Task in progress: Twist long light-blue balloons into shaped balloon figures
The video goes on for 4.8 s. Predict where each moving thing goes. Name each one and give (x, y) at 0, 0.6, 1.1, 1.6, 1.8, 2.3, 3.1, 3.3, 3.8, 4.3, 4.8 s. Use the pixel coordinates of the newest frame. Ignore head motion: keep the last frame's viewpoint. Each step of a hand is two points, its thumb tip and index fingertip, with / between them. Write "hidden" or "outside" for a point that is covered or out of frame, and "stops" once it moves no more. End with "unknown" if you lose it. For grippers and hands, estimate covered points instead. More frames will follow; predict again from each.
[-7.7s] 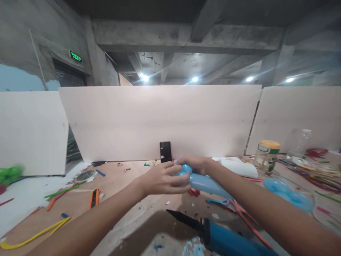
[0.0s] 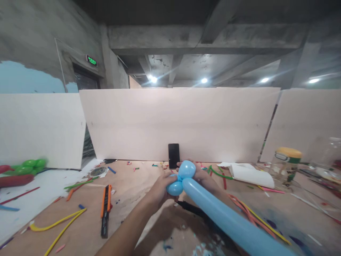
long light-blue twisted balloon: (229, 219) (216, 212) (244, 197) (209, 88) (218, 85) (205, 120) (171, 103) (186, 106) (163, 106) (213, 108) (224, 110)
left hand: (180, 177)/(180, 179) (180, 184)/(178, 180) (177, 178)/(175, 173) (181, 189)/(182, 183) (180, 195)/(181, 188) (180, 194)/(180, 168) (176, 179)/(178, 183) (179, 178)/(183, 181) (183, 193)/(187, 184) (181, 188)/(181, 181) (177, 181)/(179, 172)

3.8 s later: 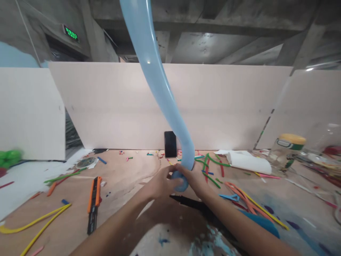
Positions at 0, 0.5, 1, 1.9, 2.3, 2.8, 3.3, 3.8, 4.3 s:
long light-blue twisted balloon: (157, 82) (222, 83) (236, 86) (237, 197) (243, 187) (172, 152) (158, 141) (224, 162) (222, 154)
left hand: (180, 183)/(185, 173) (178, 179)/(179, 171) (175, 172)/(177, 162) (173, 174)/(174, 167) (172, 171)/(172, 162) (162, 153)/(166, 153) (122, 134)/(119, 134) unknown
right hand: (177, 164)/(181, 166) (184, 157)/(179, 168) (178, 161)/(179, 171) (173, 172)/(176, 173) (181, 167)/(180, 169) (173, 181)/(170, 181) (222, 152)/(227, 143) (196, 172)/(185, 161) (188, 170)/(188, 155)

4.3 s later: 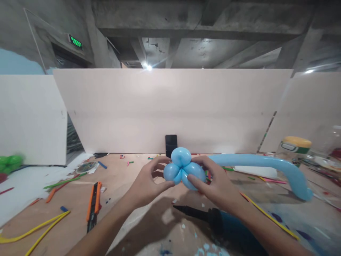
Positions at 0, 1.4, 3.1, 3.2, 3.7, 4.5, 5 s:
long light-blue twisted balloon: (224, 160) (230, 178) (216, 172) (216, 170) (210, 168) (213, 173) (206, 164)
left hand: (175, 181)/(171, 162) (165, 188)/(180, 193) (183, 197)/(186, 194) (181, 193)/(183, 193) (187, 191)/(188, 178) (180, 174)/(186, 166) (175, 169)/(178, 164)
right hand: (190, 177)/(189, 160) (199, 160)/(187, 174) (198, 175)/(181, 172) (195, 176)/(180, 170) (189, 201)/(178, 172) (199, 206)/(191, 169) (192, 211)/(191, 181)

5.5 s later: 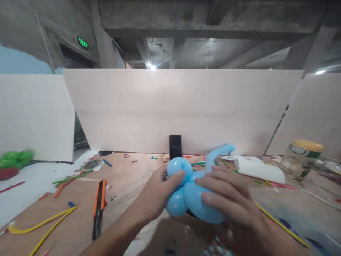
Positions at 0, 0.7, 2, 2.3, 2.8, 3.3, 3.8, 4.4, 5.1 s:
long light-blue twisted balloon: (200, 181) (246, 188) (224, 187) (218, 197) (216, 192) (211, 189) (215, 192) (217, 200) (221, 200)
left hand: (184, 168)/(188, 174) (182, 205)/(201, 199) (182, 187)/(189, 173) (176, 168)/(178, 166) (189, 190)/(181, 184) (184, 180)/(171, 157) (184, 180)/(185, 174) (203, 211)/(202, 180) (183, 190)/(190, 182)
right hand: (208, 208)/(200, 195) (200, 222)/(191, 168) (198, 204)/(201, 171) (196, 199)/(188, 178) (198, 191)/(194, 181) (193, 184)/(189, 179) (200, 183)/(190, 170) (200, 176)/(192, 166) (213, 170)/(199, 159)

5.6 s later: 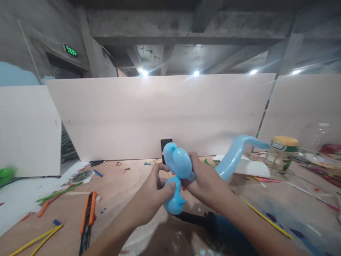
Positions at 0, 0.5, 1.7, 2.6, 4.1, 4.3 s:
long light-blue twisted balloon: (220, 173) (208, 147) (214, 233) (222, 190) (217, 189) (208, 197)
left hand: (177, 178)/(172, 172) (171, 150)/(172, 158) (184, 190)/(184, 156) (157, 153)/(155, 150) (159, 168)/(163, 154) (173, 181)/(174, 160)
right hand: (183, 175)/(183, 164) (180, 158)/(180, 153) (180, 176)/(181, 170) (174, 167)/(176, 164) (168, 180)/(169, 168) (175, 180)/(176, 170)

